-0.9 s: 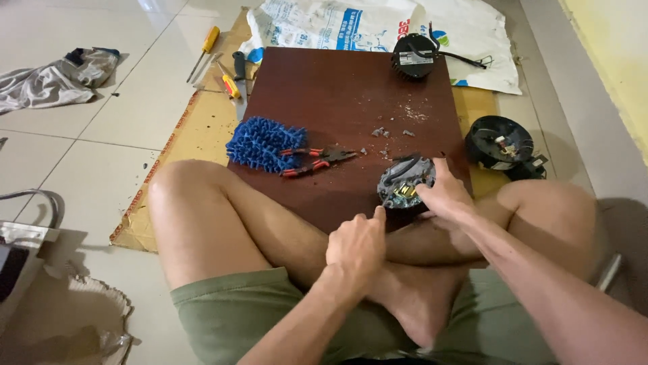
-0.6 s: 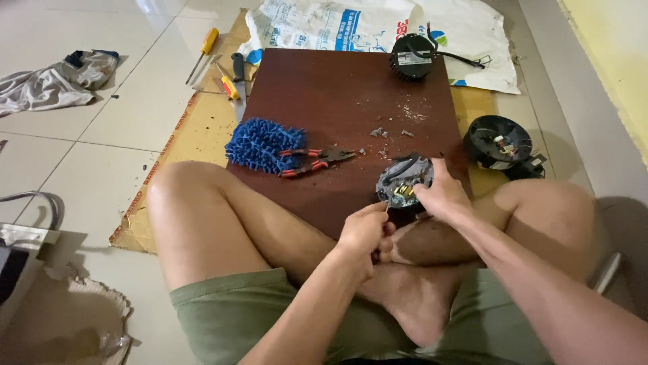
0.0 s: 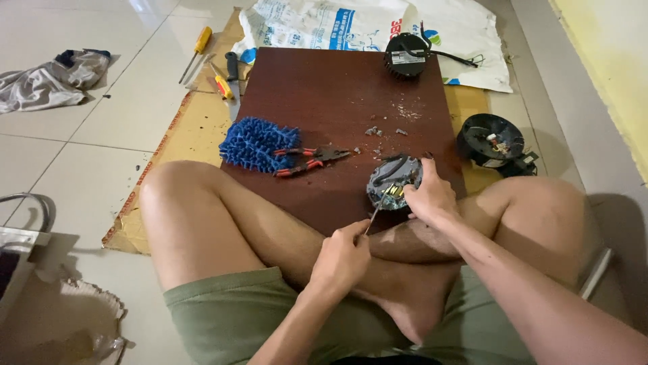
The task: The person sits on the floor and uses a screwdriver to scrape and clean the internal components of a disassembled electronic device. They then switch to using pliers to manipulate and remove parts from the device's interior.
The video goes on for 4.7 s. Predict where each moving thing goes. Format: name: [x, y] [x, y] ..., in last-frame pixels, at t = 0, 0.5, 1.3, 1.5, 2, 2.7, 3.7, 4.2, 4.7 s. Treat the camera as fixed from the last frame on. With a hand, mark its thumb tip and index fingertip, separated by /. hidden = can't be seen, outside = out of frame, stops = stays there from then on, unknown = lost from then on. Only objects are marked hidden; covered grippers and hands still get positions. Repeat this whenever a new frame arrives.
thin screwdriver with dark handle: [369, 225] [374, 212] [374, 216] [374, 217] [371, 225] [369, 225] [363, 220] [361, 217] [352, 219]
left hand: [366, 238]/[373, 225] [370, 226]/[379, 215] [364, 230]/[375, 207] [368, 221]/[374, 209] [369, 236]/[375, 226] [365, 235]/[372, 222] [383, 222]/[383, 200] [359, 212]/[361, 204] [347, 228]/[357, 221]
right hand: [410, 189]/[420, 162] [411, 187]/[418, 160] [410, 187]/[419, 164] [408, 188]/[415, 165] [412, 188]/[418, 167] [408, 190]/[416, 169] [409, 186]/[431, 173] [410, 187]/[419, 160] [408, 185]/[416, 163]

